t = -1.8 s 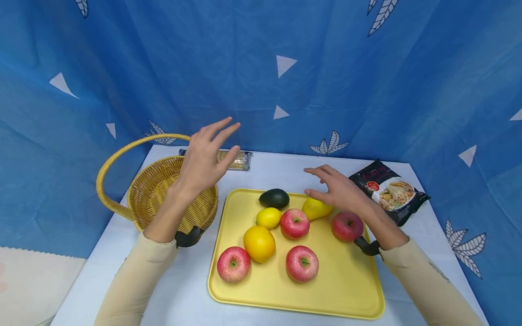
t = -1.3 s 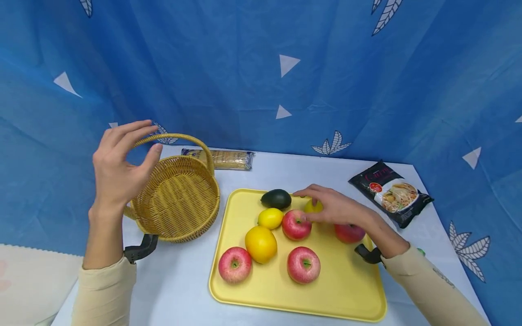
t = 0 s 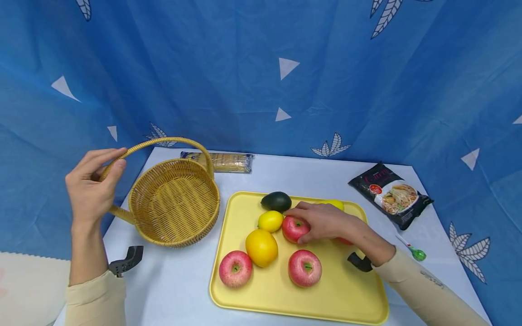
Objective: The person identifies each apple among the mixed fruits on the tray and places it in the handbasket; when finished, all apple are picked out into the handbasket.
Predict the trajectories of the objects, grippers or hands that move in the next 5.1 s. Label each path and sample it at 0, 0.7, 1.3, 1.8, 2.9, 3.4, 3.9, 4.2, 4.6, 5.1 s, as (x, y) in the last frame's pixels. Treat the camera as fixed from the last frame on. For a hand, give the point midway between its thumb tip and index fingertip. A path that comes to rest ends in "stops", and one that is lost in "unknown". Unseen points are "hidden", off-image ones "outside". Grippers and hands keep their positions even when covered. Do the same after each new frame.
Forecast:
red apple: (296, 227) (296, 228) (293, 219) (272, 212) (200, 200) (191, 202) stops
right hand: (291, 232) (291, 232) (287, 224) (266, 216) (193, 201) (183, 203) stops

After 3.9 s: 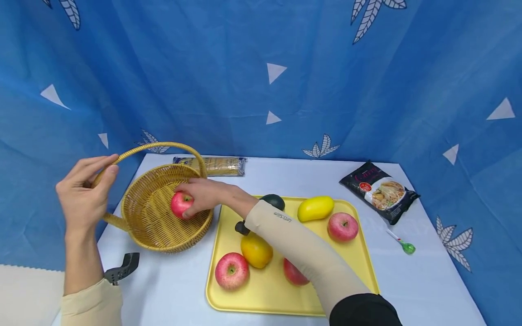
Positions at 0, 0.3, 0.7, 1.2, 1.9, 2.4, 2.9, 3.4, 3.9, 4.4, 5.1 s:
right hand: (176, 205) (175, 206) (175, 208) (175, 208) (177, 206) (180, 206) (205, 212) (240, 211) (268, 208) (295, 204) (328, 209)

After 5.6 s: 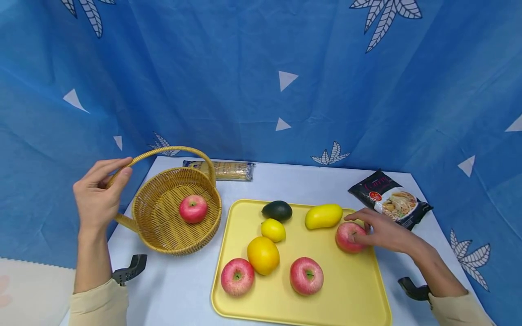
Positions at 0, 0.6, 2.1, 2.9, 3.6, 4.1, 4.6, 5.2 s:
red apple: (351, 237) (350, 237) (348, 237) (343, 235) (310, 229) (280, 225) (252, 223) (224, 220)
right hand: (349, 231) (347, 235) (344, 238) (339, 236) (307, 229) (277, 228) (248, 224) (218, 223)

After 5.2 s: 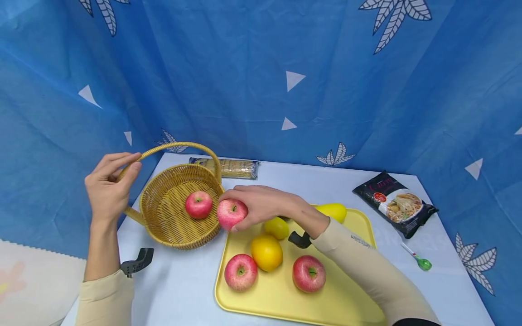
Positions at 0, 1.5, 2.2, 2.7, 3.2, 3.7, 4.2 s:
red apple: (232, 214) (199, 214) stops
right hand: (224, 219) (190, 219) (195, 216) (198, 214) (198, 213) (197, 212) (206, 213)

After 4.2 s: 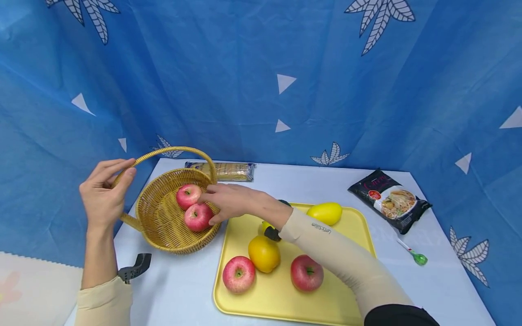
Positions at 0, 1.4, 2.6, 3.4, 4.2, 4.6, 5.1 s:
red apple: (307, 273) (307, 273) (306, 275) (305, 275) (293, 270) (288, 267) (274, 264)
right hand: (202, 216) (292, 262) (298, 282) (298, 283) (286, 277) (281, 275) (267, 272)

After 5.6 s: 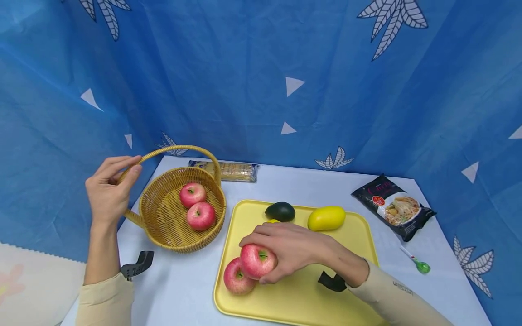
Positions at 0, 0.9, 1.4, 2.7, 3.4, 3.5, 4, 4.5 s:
red apple: (259, 260) (234, 254) (222, 242) (189, 231) (186, 229) (184, 229) (190, 229) (192, 229)
right hand: (249, 268) (225, 261) (212, 250) (179, 236) (175, 234) (174, 234) (181, 233) (183, 232)

